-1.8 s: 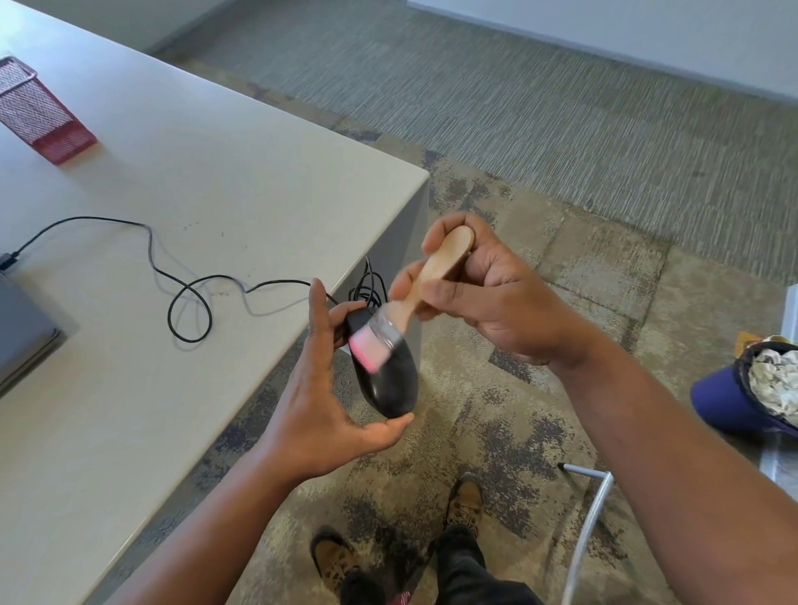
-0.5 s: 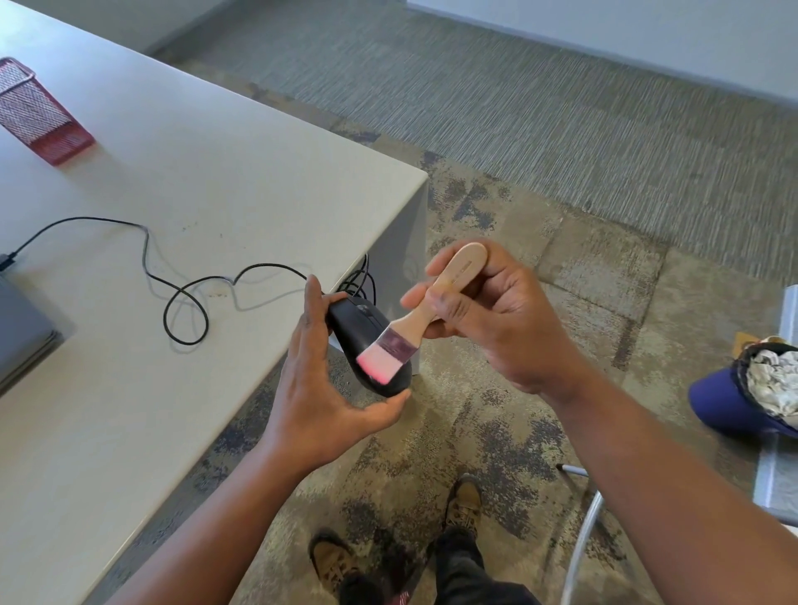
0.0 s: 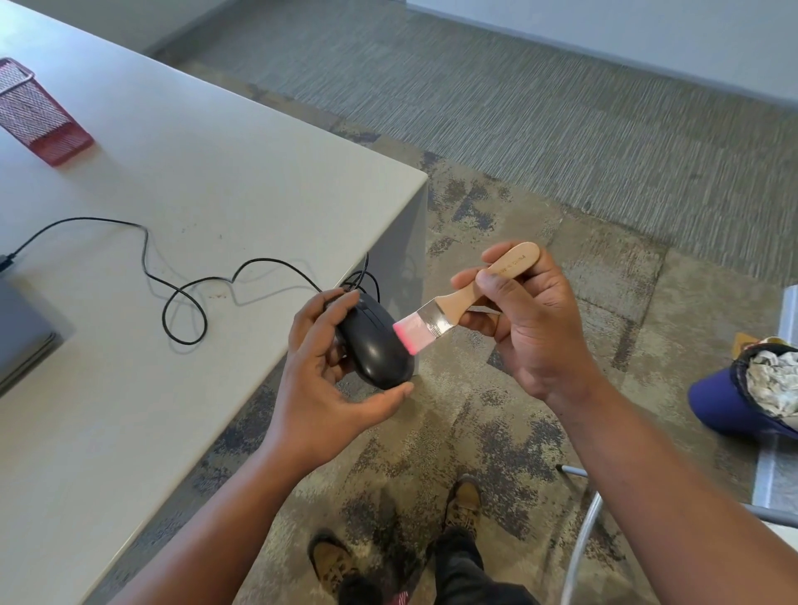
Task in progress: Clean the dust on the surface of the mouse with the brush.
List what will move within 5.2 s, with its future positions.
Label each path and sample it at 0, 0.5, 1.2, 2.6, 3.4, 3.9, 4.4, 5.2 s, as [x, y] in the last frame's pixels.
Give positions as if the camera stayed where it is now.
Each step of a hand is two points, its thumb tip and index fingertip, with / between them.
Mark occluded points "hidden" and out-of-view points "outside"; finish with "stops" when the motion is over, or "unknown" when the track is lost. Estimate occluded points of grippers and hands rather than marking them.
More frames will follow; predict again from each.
wooden brush with pink bristles: [464, 299] [463, 303] [476, 317] [439, 333] [424, 318] [470, 299] [463, 291] [464, 300]
left hand: [409, 395]/[365, 299] [403, 401]/[329, 281] [412, 397]/[306, 274] [410, 397]/[316, 274] [405, 405]/[317, 278] [407, 409]/[317, 284] [406, 413]/[312, 280] [405, 420]/[312, 278]
right hand: [481, 273]/[489, 258] [481, 277]/[487, 261] [497, 292]/[500, 278] [448, 313]/[446, 295] [427, 303]/[420, 285] [470, 284]/[464, 268] [475, 272]/[478, 254] [476, 281]/[481, 264]

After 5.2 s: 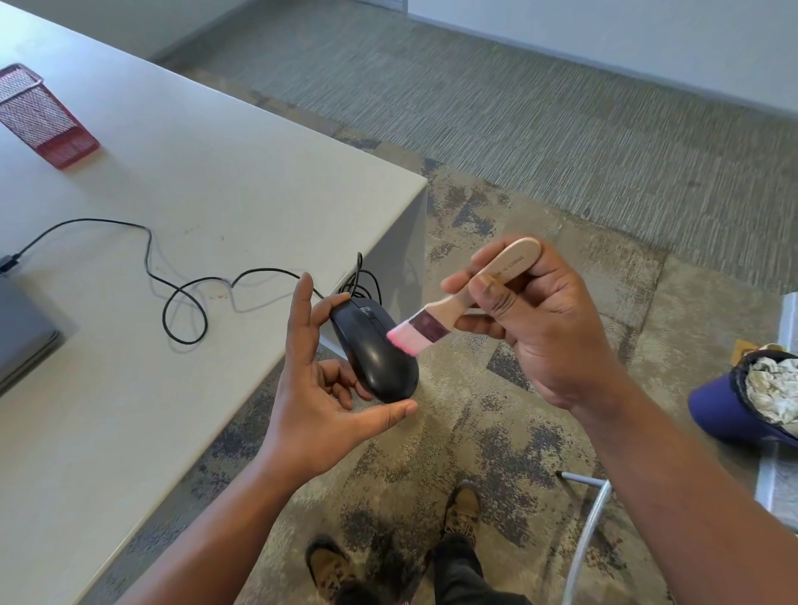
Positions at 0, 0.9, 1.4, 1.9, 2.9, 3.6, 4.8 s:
black wired mouse: [374, 351] [383, 358] [386, 362] [389, 363] [390, 372] [387, 378] [381, 367]
wooden brush with pink bristles: [461, 301] [466, 279] [414, 272] [424, 271] [419, 280] [418, 279] [476, 292]
left hand: [403, 419]/[312, 278] [411, 430]/[324, 283] [409, 430]/[324, 281] [413, 429]/[328, 282] [407, 442]/[327, 295] [403, 449]/[325, 302] [397, 433]/[320, 293]
right hand: [474, 282]/[478, 265] [474, 258]/[483, 245] [420, 263]/[416, 257] [418, 250]/[414, 226] [416, 245]/[424, 232] [413, 252]/[418, 240] [473, 299]/[466, 293]

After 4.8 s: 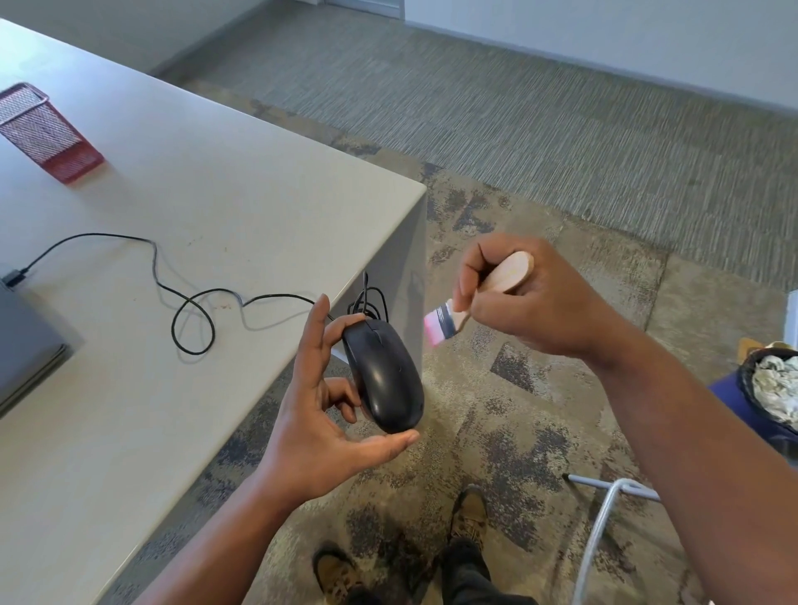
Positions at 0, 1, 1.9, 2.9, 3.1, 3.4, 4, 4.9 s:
wooden brush with pink bristles: [476, 299] [445, 271] [440, 283] [428, 283] [434, 302] [420, 294] [431, 310] [425, 249]
right hand: [474, 306]/[467, 301] [447, 267]/[446, 256] [439, 288]/[444, 281] [421, 281]/[429, 271] [426, 284]/[434, 265] [414, 283]/[429, 263] [411, 275]/[423, 270] [422, 252]/[432, 241]

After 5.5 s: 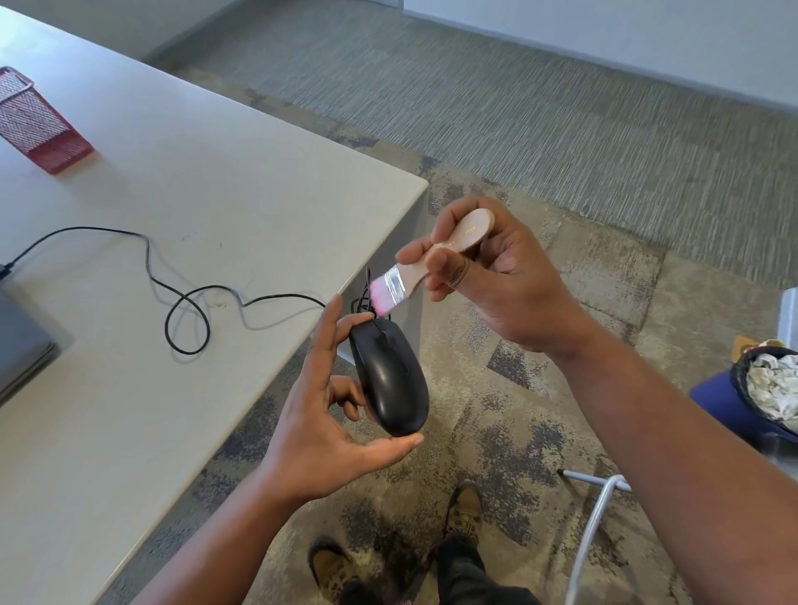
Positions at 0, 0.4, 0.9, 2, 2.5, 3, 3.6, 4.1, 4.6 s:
black wired mouse: [390, 375] [387, 375] [386, 373] [378, 367] [381, 364] [373, 353] [368, 357] [357, 345] [348, 354]
wooden brush with pink bristles: [429, 262] [425, 265] [426, 271] [448, 320] [409, 286] [458, 310] [453, 308] [415, 338] [460, 245]
left hand: [404, 438]/[332, 300] [403, 436]/[329, 299] [404, 433]/[330, 297] [398, 430]/[321, 295] [401, 429]/[324, 293] [399, 420]/[311, 283] [394, 418]/[302, 284] [406, 411]/[290, 280] [386, 411]/[264, 275]
right hand: [428, 257]/[436, 247] [427, 257]/[435, 247] [425, 260]/[433, 250] [448, 289]/[436, 300] [414, 285]/[401, 281] [459, 292]/[452, 298] [453, 289]/[445, 297] [421, 303]/[416, 316] [479, 220]/[460, 224]

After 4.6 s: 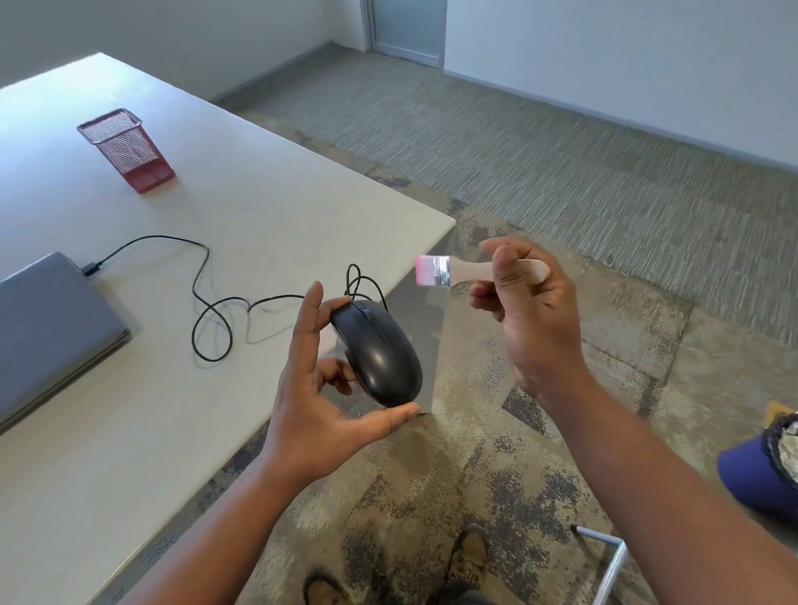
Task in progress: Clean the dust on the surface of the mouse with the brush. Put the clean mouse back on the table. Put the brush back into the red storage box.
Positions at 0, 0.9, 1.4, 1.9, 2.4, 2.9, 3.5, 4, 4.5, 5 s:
black wired mouse: [378, 352] [280, 264] [280, 285] [273, 299] [272, 301] [273, 303] [276, 303] [289, 300] [289, 300] hidden
wooden brush with pink bristles: [479, 271] [285, 208] [273, 229] [274, 233] [270, 233] [268, 234] [268, 214] [153, 171] [80, 81] [90, 90]
left hand: [404, 411]/[312, 284] [287, 298]/[179, 200] [274, 304]/[178, 214] [289, 300]/[178, 228] [287, 299]/[181, 236] [287, 301]/[186, 243] [253, 272]/[216, 245] [134, 197]/[110, 162] [71, 115]/[75, 106] [93, 104]/[99, 102]
right hand: [495, 251]/[480, 254] [257, 242]/[268, 220] [247, 266]/[254, 240] [256, 273]/[263, 246] [251, 274]/[256, 246] [251, 273]/[256, 247] [261, 228]/[251, 219] [147, 172]/[132, 171] [52, 79]/[60, 83] [93, 71]/[77, 68]

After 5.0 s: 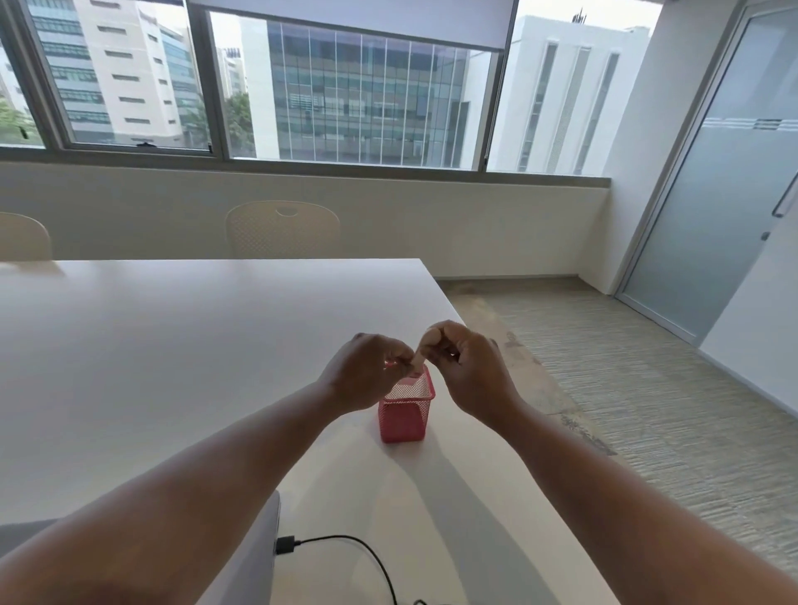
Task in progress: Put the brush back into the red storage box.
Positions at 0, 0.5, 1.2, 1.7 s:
wooden brush with pink bristles: [418, 362] [406, 386] [406, 406] [407, 410]
left hand: [410, 368]/[416, 369] [405, 386]/[405, 379] [393, 400]/[403, 377] [397, 412]/[391, 352]
right hand: [434, 355]/[426, 356] [414, 382]/[407, 387] [421, 388]/[410, 379] [428, 385]/[414, 371]

